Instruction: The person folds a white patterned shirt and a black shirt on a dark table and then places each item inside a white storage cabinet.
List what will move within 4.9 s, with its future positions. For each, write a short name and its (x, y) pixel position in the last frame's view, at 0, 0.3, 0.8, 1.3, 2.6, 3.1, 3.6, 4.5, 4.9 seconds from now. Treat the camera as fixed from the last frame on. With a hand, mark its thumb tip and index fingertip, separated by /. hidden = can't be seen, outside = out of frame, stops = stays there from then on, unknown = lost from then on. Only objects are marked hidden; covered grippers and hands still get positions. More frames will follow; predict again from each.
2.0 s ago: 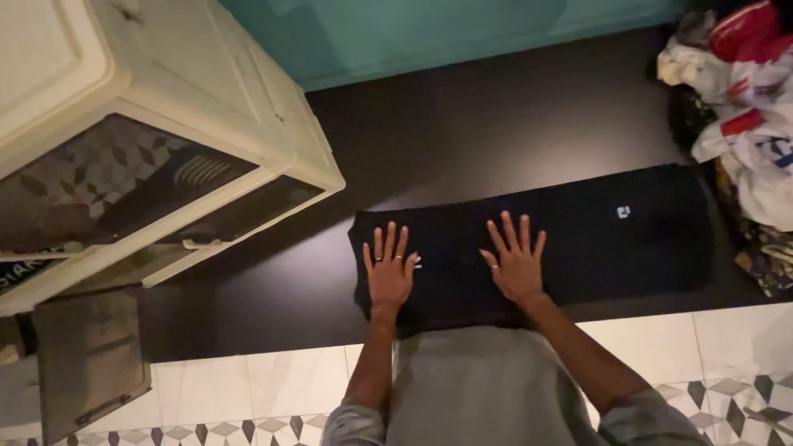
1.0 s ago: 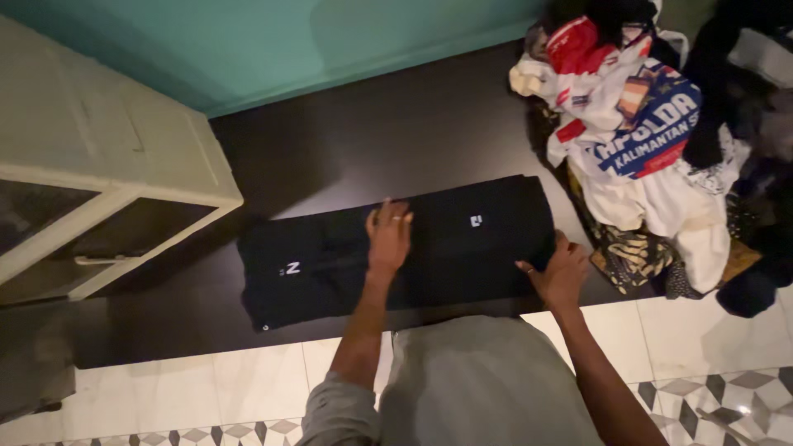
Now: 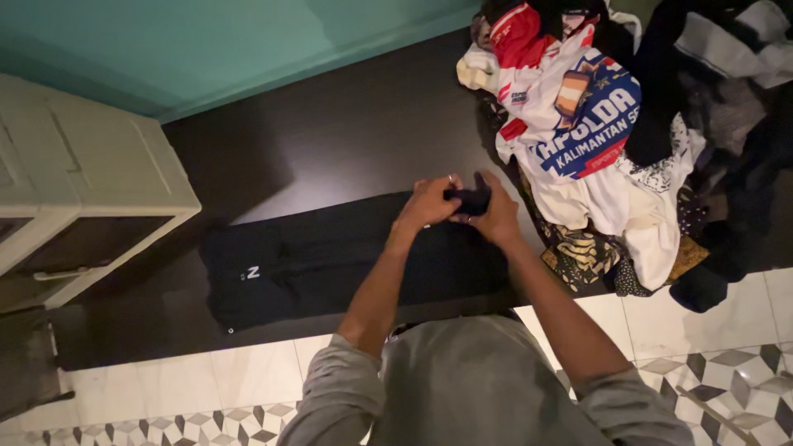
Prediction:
black T-shirt with round logo: (356, 260) (352, 261) (341, 261) (316, 261) (310, 266) (308, 267) (324, 265) stops
left hand: (457, 201)/(459, 187) (454, 198)/(451, 186) (436, 194)/(447, 184) (378, 210)/(383, 199) (417, 237)/(426, 209) (396, 211)/(425, 200) (417, 207)/(423, 203) (341, 229)/(336, 221) (343, 227)/(338, 221)
right hand: (453, 220)/(480, 176) (464, 258)/(482, 236) (466, 263)/(484, 248) (399, 293)/(394, 253) (395, 293)/(403, 262) (413, 281)/(421, 253) (439, 274)/(452, 267) (366, 308)/(370, 289) (365, 310)/(368, 291)

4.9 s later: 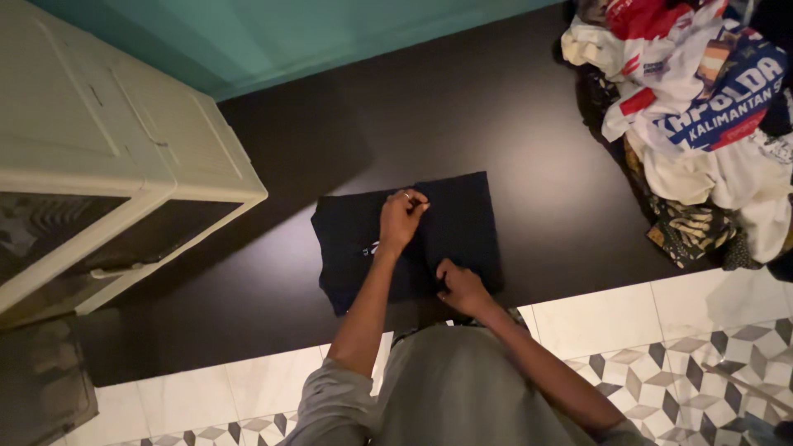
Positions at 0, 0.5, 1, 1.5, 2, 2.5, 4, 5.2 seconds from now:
black T-shirt with round logo: (406, 243) (405, 243) (408, 240) (406, 235) (409, 241) (405, 234) (406, 215) (416, 197)
left hand: (427, 205)/(423, 198) (463, 215)/(479, 193) (478, 213)/(498, 187) (461, 170)/(458, 138) (481, 277)/(469, 241) (487, 281)/(468, 260) (360, 234)/(356, 230) (371, 208)/(356, 201)
right hand: (439, 293)/(444, 274) (438, 254)/(453, 233) (437, 266)/(456, 237) (456, 276)/(468, 253) (444, 197)/(444, 170) (461, 215)/(475, 195) (439, 185)/(443, 173) (428, 161)/(437, 146)

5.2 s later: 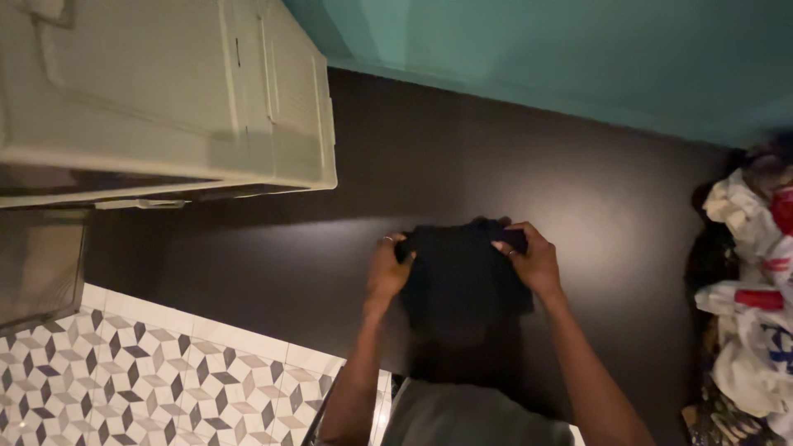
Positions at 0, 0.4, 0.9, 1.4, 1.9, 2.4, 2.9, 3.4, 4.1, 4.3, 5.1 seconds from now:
black T-shirt with round logo: (463, 270) (464, 286) (441, 307) (444, 305) (440, 312) (412, 306) (323, 266) (330, 280) (352, 286) (348, 291) (313, 310)
left hand: (412, 254)/(401, 238) (398, 306)/(393, 300) (378, 342)/(377, 335) (405, 321)/(396, 311) (392, 316)/(391, 307) (370, 311)/(362, 308) (326, 308)/(323, 302) (289, 264)/(278, 255) (319, 290)/(318, 274) (306, 295)/(308, 278) (259, 312)/(271, 292)
right hand: (496, 244)/(511, 232) (518, 295)/(524, 274) (506, 343)/(508, 332) (487, 316)/(499, 304) (479, 312)/(489, 298) (439, 311)/(449, 288) (401, 268)/(407, 245) (378, 287)/(411, 273) (379, 292)/(410, 275) (374, 293)/(391, 285) (345, 300)/(366, 276)

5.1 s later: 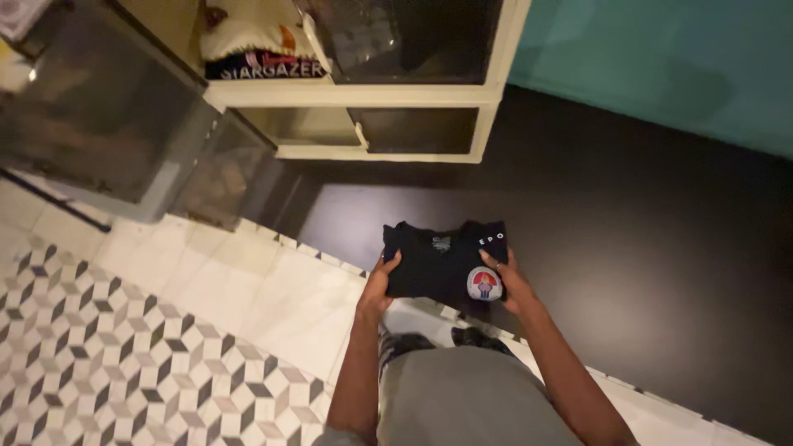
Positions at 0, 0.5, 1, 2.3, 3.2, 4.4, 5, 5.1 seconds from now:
black T-shirt with round logo: (444, 264) (268, 224) (163, 191) outside outside outside stops
left hand: (398, 253)/(401, 243) (290, 234)/(308, 224) (226, 214)/(246, 198) outside outside (276, 41)/outside (278, 96)/(257, 36) (281, 103)/(261, 42)
right hand: (483, 255)/(493, 244) (406, 232)/(398, 231) (363, 224)/(359, 218) outside outside (280, 42)/outside (291, 89)/(272, 24) (292, 92)/(273, 28)

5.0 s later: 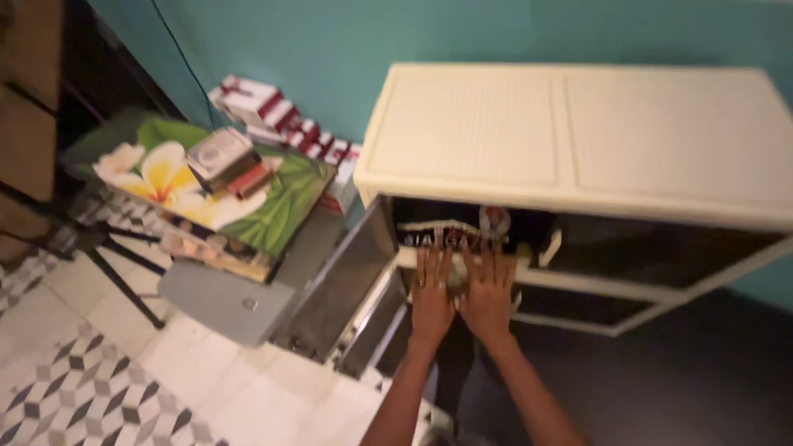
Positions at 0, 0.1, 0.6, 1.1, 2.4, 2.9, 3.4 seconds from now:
left hand: (446, 292)/(448, 250) (447, 296)/(448, 253) (442, 298)/(449, 253) (456, 292)/(447, 247) (577, 389)/(576, 363) (605, 373)/(611, 351) (705, 424)/(709, 401)
right hand: (462, 289)/(466, 245) (463, 292)/(466, 247) (467, 299)/(468, 250) (472, 303)/(474, 259) (639, 431)/(642, 402) (683, 421)/(702, 399) outside

